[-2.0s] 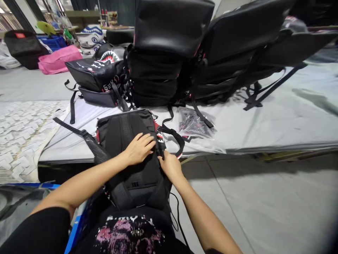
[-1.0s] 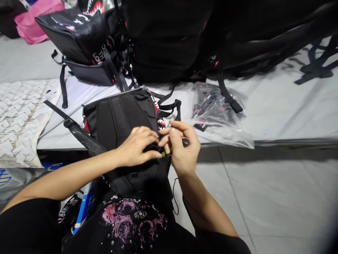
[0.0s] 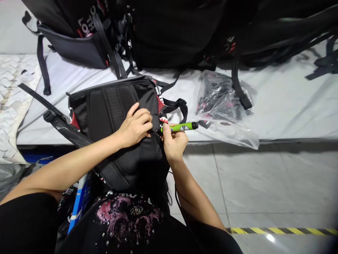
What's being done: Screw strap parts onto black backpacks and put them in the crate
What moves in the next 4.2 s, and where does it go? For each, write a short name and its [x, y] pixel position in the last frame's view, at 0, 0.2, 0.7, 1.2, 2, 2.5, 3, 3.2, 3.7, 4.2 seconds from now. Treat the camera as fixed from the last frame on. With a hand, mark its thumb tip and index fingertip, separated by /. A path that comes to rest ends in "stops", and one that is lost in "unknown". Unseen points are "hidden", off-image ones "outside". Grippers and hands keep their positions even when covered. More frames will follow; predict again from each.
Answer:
black shark-print backpack: [120, 133] [118, 131] [118, 131] [118, 133] [123, 144] [129, 160] [130, 166] [131, 163] [137, 156] [134, 155]
green pen-shaped tool: [180, 127] [178, 128] [173, 130] [171, 129] [170, 129] [162, 181] [135, 149] [134, 162] [145, 138] [138, 133]
left hand: [152, 132]/[149, 128] [149, 133]/[147, 131] [150, 132]/[147, 130] [150, 132]/[148, 130] [148, 132]/[146, 123] [134, 154]/[121, 139] [118, 122]/[116, 92] [124, 124]/[123, 95] [128, 130]/[132, 96] [128, 127]/[131, 98]
right hand: [163, 123]/[162, 129] [162, 124]/[160, 130] [158, 127]/[157, 131] [158, 126]/[157, 130] [158, 127]/[157, 130] [147, 160]/[139, 156] [128, 142]/[119, 138] [124, 152]/[117, 148] [133, 138]/[136, 131] [132, 136]/[132, 135]

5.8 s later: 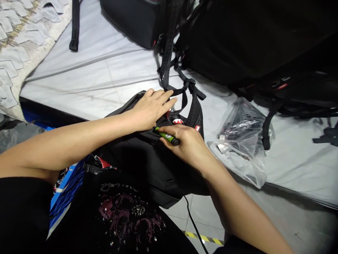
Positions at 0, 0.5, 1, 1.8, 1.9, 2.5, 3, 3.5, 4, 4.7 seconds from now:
black shark-print backpack: [152, 150] [151, 150] [154, 159] [158, 159] [159, 158] [159, 159] [154, 158] [151, 157] [152, 158] [140, 150]
green pen-shaped tool: [166, 136] [166, 137] [152, 143] [148, 135] [147, 135] [147, 135] [143, 134] [142, 133] [142, 132] [237, 162]
left hand: [155, 122]/[176, 99] [155, 123]/[176, 99] [133, 129]/[159, 86] [129, 125]/[155, 89] [128, 122]/[155, 89] [129, 118]/[136, 79] [127, 117]/[136, 82] [128, 118]/[136, 85] [129, 117]/[136, 85] [127, 111]/[132, 84]
right hand: [163, 139]/[158, 133] [163, 139]/[159, 134] [145, 143]/[142, 137] [141, 134]/[139, 128] [141, 134]/[139, 128] [139, 134]/[138, 128] [136, 130]/[135, 126] [135, 130]/[133, 126] [135, 130]/[134, 126] [227, 150]/[217, 141]

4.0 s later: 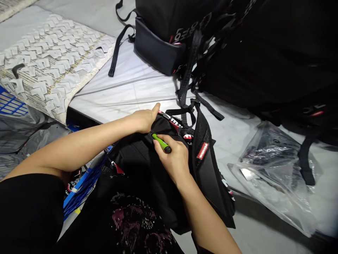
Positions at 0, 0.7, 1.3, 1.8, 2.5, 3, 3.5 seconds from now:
black shark-print backpack: [168, 171] [155, 161] [159, 169] [183, 196] [168, 189] [164, 175] [162, 171]
green pen-shaped tool: [162, 143] [265, 187] [279, 210] [294, 234] [202, 188] [177, 143] [163, 140]
small black and pink tag: hidden hidden hidden [313, 207] [178, 171] [161, 140] hidden
left hand: [149, 129]/[159, 103] [148, 124]/[155, 102] [149, 126]/[155, 103] [193, 142]/[196, 120] [168, 171]/[178, 166] [150, 144]/[154, 139] [144, 140]/[138, 121]
right hand: [155, 141]/[154, 137] [252, 172]/[239, 161] [247, 176]/[243, 172] [281, 210]/[271, 192] [185, 176]/[179, 167] [177, 143]/[168, 139] [170, 142]/[163, 144]

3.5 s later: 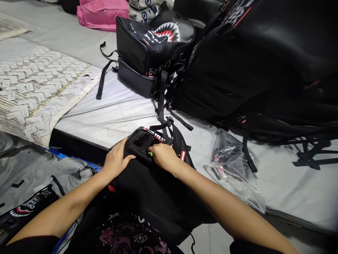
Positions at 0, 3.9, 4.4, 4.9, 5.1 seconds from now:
black shark-print backpack: [153, 182] [177, 17] stops
black shark-print backpack: hidden hidden [165, 195] [159, 173] [162, 178]
green pen-shaped tool: [151, 152] [153, 185] [199, 220] [198, 211] [197, 205]
right hand: [156, 153]/[151, 156] [142, 191]/[139, 174] [191, 199]/[197, 207] unknown

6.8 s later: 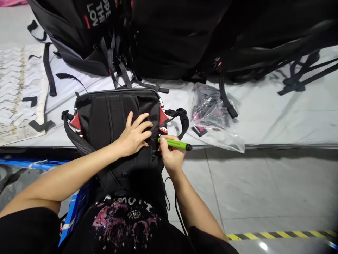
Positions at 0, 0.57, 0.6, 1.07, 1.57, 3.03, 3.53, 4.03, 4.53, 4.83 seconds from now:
black shark-print backpack: [120, 140] [121, 139] [121, 139] [122, 139] [118, 137] [131, 132] [98, 142] [130, 151] [142, 161] [142, 165]
green pen-shaped tool: [175, 144] [169, 141] [169, 140] [169, 138] [168, 136] hidden hidden hidden [149, 167] [151, 165]
left hand: [147, 142]/[149, 136] [149, 143]/[148, 137] [150, 144]/[148, 137] [149, 143]/[148, 137] [149, 143]/[147, 137] [144, 134]/[151, 126] [137, 167]/[134, 148] [133, 141]/[128, 129] [131, 128]/[135, 99] [133, 144]/[135, 107]
right hand: [161, 137]/[160, 138] [154, 137]/[155, 138] [154, 138]/[155, 138] [154, 136]/[155, 137] [154, 135]/[154, 137] unknown

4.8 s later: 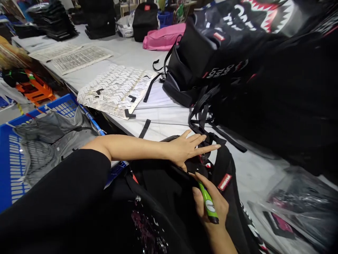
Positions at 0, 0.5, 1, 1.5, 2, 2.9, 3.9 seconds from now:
black shark-print backpack: [187, 194] [182, 189] [181, 184] [183, 184] [180, 181] [182, 180] [180, 184]
green pen-shaped tool: [208, 201] [202, 194] [203, 189] [208, 181] [203, 178] [198, 175] [198, 175]
left hand: [187, 169]/[215, 143] [184, 162]/[212, 143] [189, 163]/[223, 156] [186, 161]/[217, 141] [188, 158]/[214, 143] [188, 161]/[214, 143] [177, 154]/[203, 141]
right hand: [193, 184]/[194, 172] [191, 186]/[200, 174] [193, 181]/[193, 171] [197, 175]/[197, 169] [199, 177]/[194, 170] [195, 176]/[188, 169] [194, 174]/[188, 165]

